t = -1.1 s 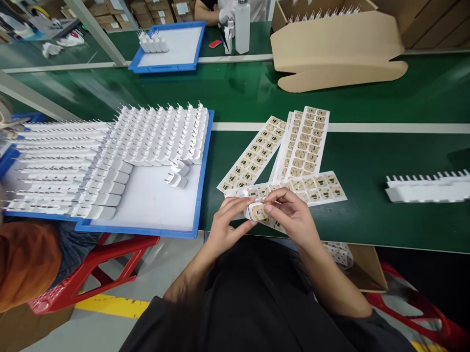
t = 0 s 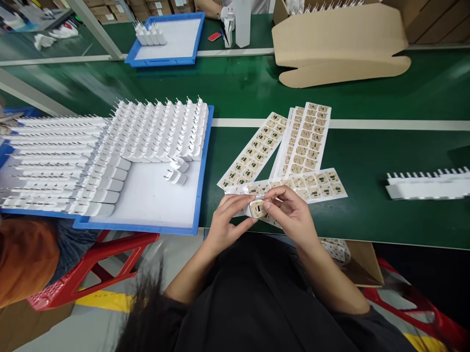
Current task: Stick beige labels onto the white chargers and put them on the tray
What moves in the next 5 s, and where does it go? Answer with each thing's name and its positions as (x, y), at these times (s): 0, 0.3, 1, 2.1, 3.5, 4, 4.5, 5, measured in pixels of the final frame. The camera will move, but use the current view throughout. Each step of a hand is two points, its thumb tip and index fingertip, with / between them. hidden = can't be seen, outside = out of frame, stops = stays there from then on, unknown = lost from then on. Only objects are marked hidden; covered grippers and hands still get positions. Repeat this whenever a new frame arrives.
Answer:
white charger: (255, 208) (254, 209) (251, 207) (253, 207) (253, 207) (252, 199) (269, 199) (306, 221)
beige label: (258, 208) (257, 209) (254, 207) (255, 212) (256, 212) (282, 261) hidden hidden
left hand: (257, 218)/(258, 198) (257, 218)/(258, 198) (255, 215)/(256, 199) (256, 215)/(252, 205) (257, 216)/(252, 206) (254, 208)/(250, 192) (267, 208)/(263, 189) (297, 226)/(295, 206)
right hand: (264, 201)/(265, 199) (262, 202)/(264, 198) (258, 202)/(256, 197) (257, 204)/(254, 201) (262, 203)/(258, 202) (282, 252)/(282, 257) (331, 245)/(331, 249) (298, 236)/(301, 211)

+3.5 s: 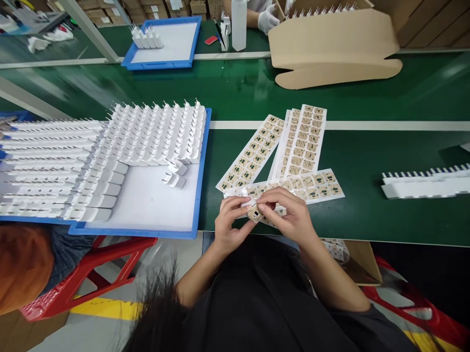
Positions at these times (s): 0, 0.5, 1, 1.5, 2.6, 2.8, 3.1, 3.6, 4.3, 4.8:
white charger: (252, 209) (251, 201) (268, 201) (305, 222) outside outside hidden hidden hidden hidden
white charger: (170, 180) (170, 180) (170, 180) (170, 180) (170, 180) (170, 180) (170, 180) (170, 180) (172, 179) (230, 211)
beige label: (255, 214) (282, 262) hidden hidden hidden hidden hidden hidden hidden hidden
beige label: hidden hidden hidden hidden hidden hidden hidden hidden (257, 206) (243, 240)
left hand: (256, 217)/(252, 208) (253, 210)/(249, 194) (266, 210)/(262, 190) (296, 227)/(293, 208) (247, 198)/(250, 188) (235, 200)/(240, 191) (236, 210)/(237, 197) (235, 210)/(238, 197) (181, 182)/(164, 165) (219, 214)/(223, 200)
right hand: (261, 205)/(257, 204) (282, 254)/(282, 258) (330, 245)/(330, 249) (297, 237)/(300, 212) unknown

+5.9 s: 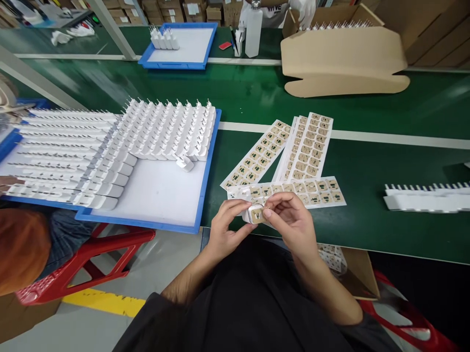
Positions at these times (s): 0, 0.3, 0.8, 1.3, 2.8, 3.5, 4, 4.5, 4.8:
white charger: (253, 214) (253, 213) (251, 214) (251, 214) (248, 212) stops
left hand: (254, 222)/(251, 205) (254, 222)/(251, 205) (253, 222)/(250, 204) (254, 221)/(251, 206) (252, 218)/(249, 205) (249, 217)/(243, 205) (250, 213)/(246, 211) (252, 215)/(247, 216) (252, 216)/(243, 214)
right hand: (265, 209)/(269, 202) (263, 208)/(269, 200) (262, 208)/(267, 200) (261, 210)/(267, 200) (257, 205)/(261, 195) (255, 203)/(251, 199) (246, 210)/(250, 201) (251, 206)/(250, 205) (254, 206)/(249, 203)

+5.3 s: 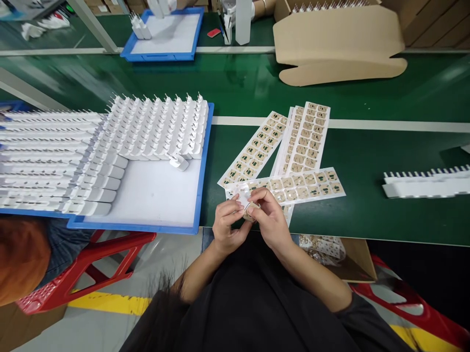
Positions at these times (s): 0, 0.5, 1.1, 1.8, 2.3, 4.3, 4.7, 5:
white charger: (248, 205) (248, 208) (249, 212) (255, 199) (280, 201) outside stops
sheet of beige labels: (286, 189) (286, 189) (286, 189) (286, 189) (286, 189) (287, 190) (317, 211) (310, 202)
left hand: (251, 214)/(245, 214) (253, 215)/(248, 216) (254, 220)/(246, 210) (257, 209)/(247, 194) (270, 210)/(263, 194) (243, 194)/(246, 188) (248, 196)/(247, 192) (250, 196)/(247, 187)
right hand: (248, 207)/(250, 203) (251, 205)/(252, 204) (256, 204)/(253, 204) (309, 230)/(311, 237) (405, 247)/(428, 246) unknown

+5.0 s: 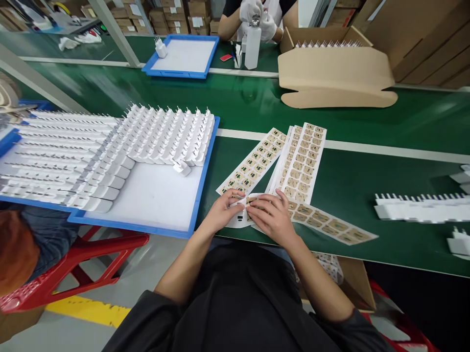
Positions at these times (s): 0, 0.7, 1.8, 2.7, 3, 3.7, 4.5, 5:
white charger: (182, 168) (189, 169) (253, 211) (256, 216) stops
beige label: hidden (263, 208) (262, 230) (262, 225) (259, 221) stops
sheet of beige labels: (301, 215) (274, 211) stops
left hand: (246, 205)/(244, 196) (213, 184)/(211, 173) (254, 219)/(250, 203) (256, 227)/(257, 207) stops
right hand: (250, 212)/(247, 210) (268, 205)/(267, 207) (271, 225)/(271, 227) (269, 219)/(270, 219) (267, 215)/(269, 216) stops

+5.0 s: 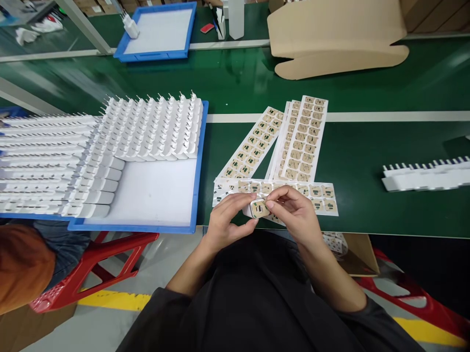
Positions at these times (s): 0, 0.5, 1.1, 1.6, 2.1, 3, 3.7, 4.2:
white charger: (256, 207) (255, 208) (254, 206) (256, 205) (254, 206) (256, 205) (277, 209) (273, 211)
beige label: (259, 208) (258, 208) (255, 206) (256, 209) (255, 209) (258, 209) (278, 215) (274, 220)
left hand: (257, 216)/(260, 198) (257, 216)/(259, 200) (255, 217)/(252, 198) (260, 214)/(254, 204) (259, 215)/(253, 205) (259, 216)/(254, 205) (277, 221)/(277, 211) (276, 225)/(275, 216)
right hand: (266, 200)/(269, 201) (263, 201)/(267, 202) (260, 210)/(256, 196) (256, 201)/(256, 199) (259, 200)/(255, 198) (262, 201)/(257, 198) (280, 215)/(281, 204) (280, 218)/(280, 214)

